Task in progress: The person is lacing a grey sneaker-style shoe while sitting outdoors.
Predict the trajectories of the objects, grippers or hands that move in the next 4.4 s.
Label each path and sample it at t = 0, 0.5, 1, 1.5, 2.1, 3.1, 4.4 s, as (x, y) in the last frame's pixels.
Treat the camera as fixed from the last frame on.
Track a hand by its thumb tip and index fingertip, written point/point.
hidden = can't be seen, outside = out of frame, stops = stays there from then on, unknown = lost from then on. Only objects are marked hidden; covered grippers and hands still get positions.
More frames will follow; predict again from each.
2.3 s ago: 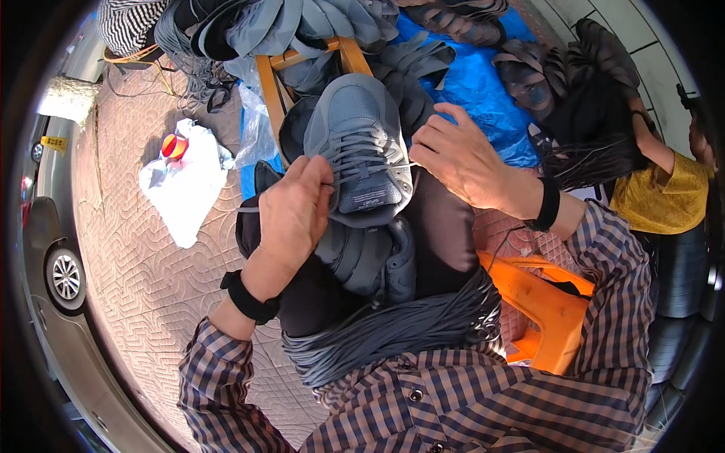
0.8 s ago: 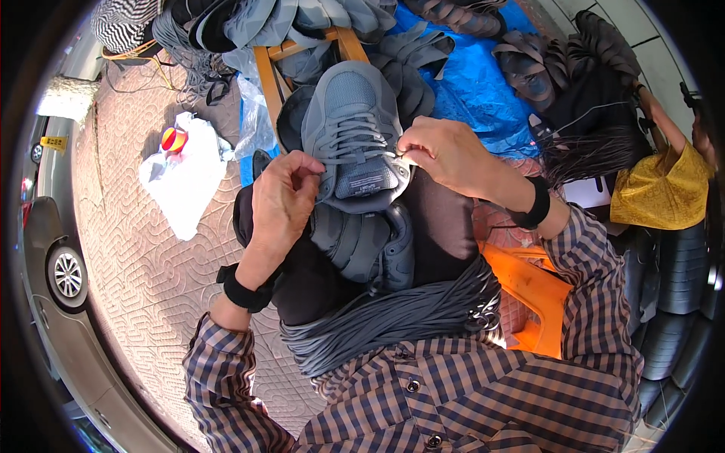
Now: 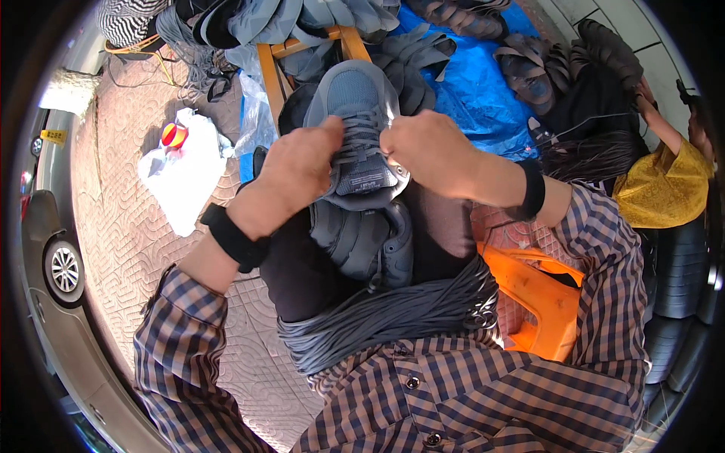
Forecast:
grey shoelace: (359, 136) (354, 135) (350, 135) (370, 146) (363, 160) (363, 170) (357, 221)
left hand: (322, 169)/(332, 143) (332, 173)/(318, 156) (316, 185)/(321, 154) (333, 179)/(332, 170) (344, 171)/(349, 156) (406, 210)/(409, 199) (352, 369)/(361, 361)
right hand: (398, 164)/(397, 155) (395, 174)/(397, 154) (394, 169)/(389, 158) (391, 303)/(394, 293) (364, 201)/(354, 219) (384, 157)/(373, 142) (358, 173)/(336, 161)

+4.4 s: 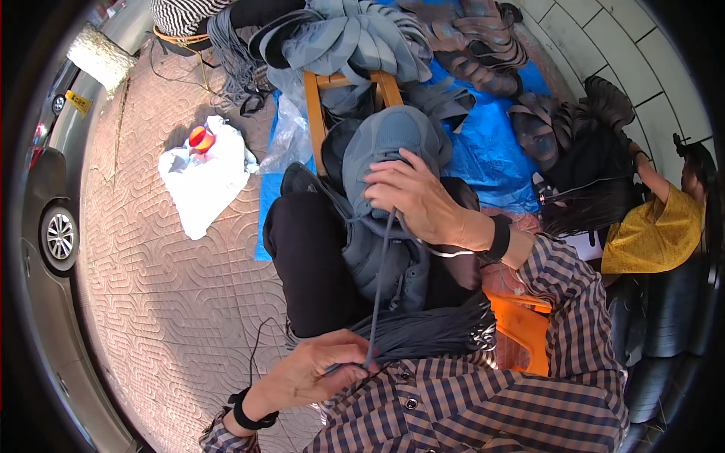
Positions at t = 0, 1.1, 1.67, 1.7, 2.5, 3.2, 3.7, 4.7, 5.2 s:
grey sneaker upper: (385, 164) (399, 170) (397, 161) (395, 160) (393, 171) (395, 170) (397, 167) (399, 164) (396, 171)
grey shoelace: (385, 243) (372, 92) (402, 172) (397, 171) (394, 212) (401, 202) (397, 204) (406, 203) (395, 204)
left hand: (364, 375)/(373, 368) (348, 71)/(356, 63) (382, 206)/(383, 200) (385, 211)/(388, 205) (385, 234)/(382, 232) (357, 241)/(373, 221) (365, 233)/(382, 202) (398, 218)/(411, 228) (377, 201)/(352, 192)
right hand: (387, 205)/(370, 192) (373, 103)/(359, 125) (402, 133)/(398, 149) (407, 146)/(399, 160) (406, 228)/(401, 238) (426, 222)/(425, 177) (427, 219)/(430, 201) (437, 240)/(433, 210) (422, 223)/(417, 176)

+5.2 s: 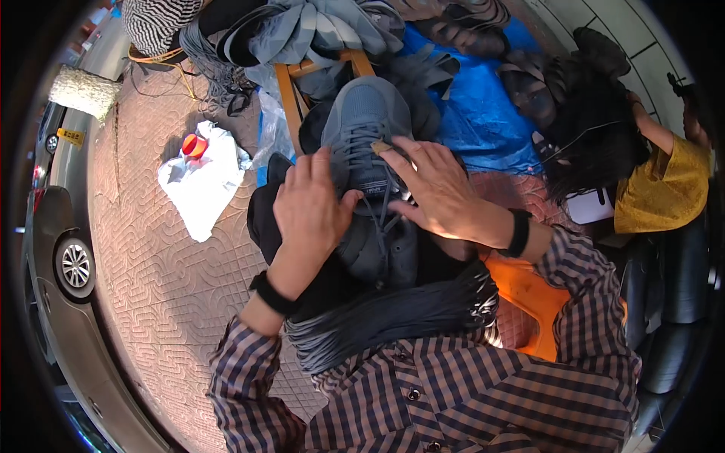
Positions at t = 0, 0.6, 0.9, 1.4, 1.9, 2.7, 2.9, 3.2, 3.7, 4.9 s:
grey sneaker upper: (366, 142) (358, 161) (360, 137) (275, 151) (299, 145) hidden hidden hidden hidden hidden
grey shoelace: (369, 176) (353, 180) (350, 163) hidden hidden hidden hidden hidden hidden hidden
grey sneaker upper: hidden hidden hidden (369, 119) (372, 127) (378, 147) (368, 144) (342, 138) (361, 139) (357, 146)
stack of grey shoe uppers: (377, 249) (363, 259) (363, 244) (329, 232) (353, 238) stops
left hand: (352, 176)/(326, 171) (319, 235)/(312, 209) (339, 233)/(330, 221) (384, 242)/(393, 206) (303, 166)/(320, 135) (359, 168)/(338, 130) (351, 167)/(326, 135) (336, 163)/(300, 146) (330, 167)/(317, 157) (340, 223)/(335, 203)
right hand: (403, 192)/(386, 143) (413, 166)/(401, 158) (399, 119)/(385, 117) (253, 192)/(257, 179) (397, 171)/(375, 144) (395, 192)/(400, 177) (384, 173)/(389, 156) (365, 145)/(373, 113) (399, 155)/(401, 138) (394, 198)/(382, 181)

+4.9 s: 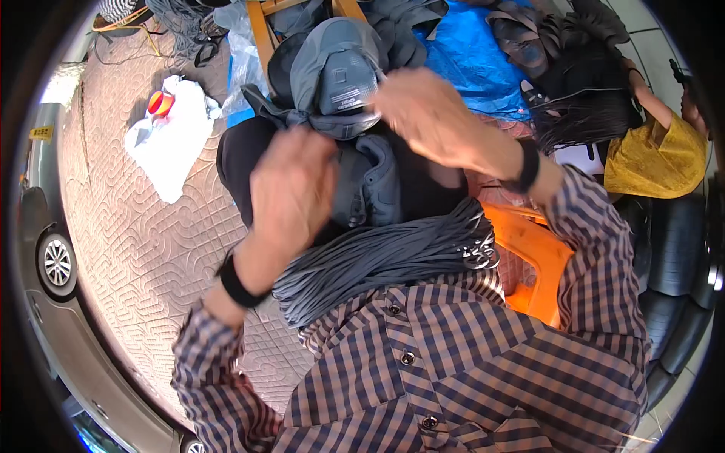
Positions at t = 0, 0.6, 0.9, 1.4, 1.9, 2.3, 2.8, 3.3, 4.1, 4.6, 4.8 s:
grey shoelace: hidden (357, 189) (342, 59) (363, 85) (342, 99) (300, 117) (336, 118) (337, 118) (342, 116) (345, 120) (346, 59)
left hand: (318, 158)/(312, 135) (328, 213)/(342, 218) (178, 191)/(189, 181) (152, 221)/(156, 212) (298, 129)/(299, 87) (360, 116)/(365, 94) (328, 55)/(313, 50) (338, 64)/(325, 53) (336, 59)/(328, 50) (329, 58)/(325, 46) (324, 61)/(312, 48)
right hand: (380, 129)/(366, 110) (393, 166)/(379, 167) (500, 18)/(488, 13) (525, 47)/(522, 42) (438, 34)/(433, 36) (363, 50)/(367, 46) (357, 55)/(361, 50) (355, 59)/(359, 52) (353, 59)/(357, 51) (339, 57)/(338, 51) (362, 44)/(361, 39)

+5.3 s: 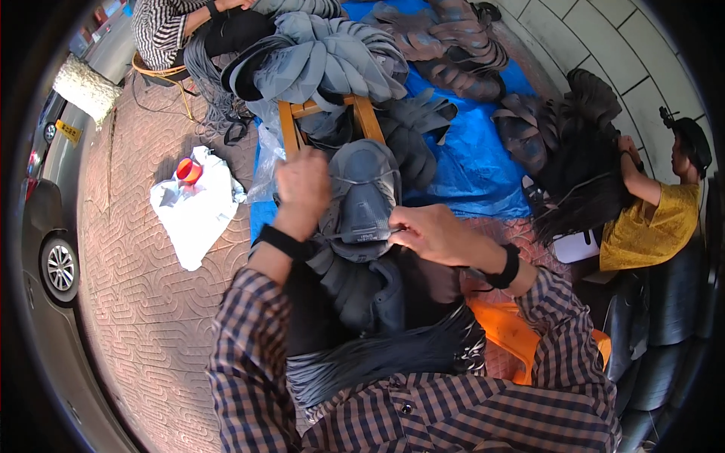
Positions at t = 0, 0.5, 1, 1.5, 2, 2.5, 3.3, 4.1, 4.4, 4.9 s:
grey shoelace: (362, 187) (399, 177) (358, 189) (367, 184) (365, 183) (359, 185) (356, 181) (344, 186) (337, 197) (345, 184)
left hand: (321, 179)/(322, 169) (293, 182)/(304, 173) (114, 277)/(115, 271) (71, 309)/(76, 292) (112, 267)/(115, 262) (374, 231)/(375, 228) (387, 209)/(389, 206) (325, 212)/(329, 213) (321, 203)/(320, 205) (333, 187)/(333, 184)
right hand: (397, 244)/(400, 233) (544, 148)/(525, 129) (578, 177)/(576, 172) (587, 178)/(583, 172) (437, 172)/(432, 169) (383, 180)/(382, 176) (380, 183)/(379, 173) (390, 186)/(390, 180) (354, 192)/(350, 183) (354, 177)/(357, 171)

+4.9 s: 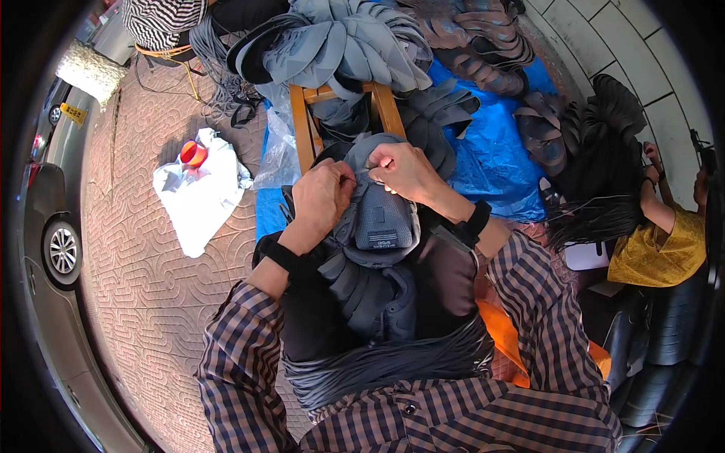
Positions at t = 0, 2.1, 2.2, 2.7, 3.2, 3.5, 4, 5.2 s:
grey sneaker upper: (379, 202) (380, 201) (381, 195) (380, 194) (377, 186) (378, 181) (375, 183) (377, 209)
grey shoelace: (362, 181) (362, 192) (368, 199) (384, 195) (397, 184) (395, 180) (391, 183) (388, 185)
left hand: (349, 184)/(349, 180) (345, 199)/(353, 186) (342, 199)/(346, 181) (388, 204)/(388, 201) (397, 199)/(392, 190) (394, 199)/(389, 193) (396, 194)/(387, 191) (381, 194)/(376, 190)
right hand: (372, 174)/(375, 167) (366, 198)/(375, 209) (369, 226)/(376, 228) (408, 208)/(408, 177) (410, 189)/(404, 177) (404, 193)/(402, 175) (399, 189)/(395, 182) (403, 167)/(400, 173)

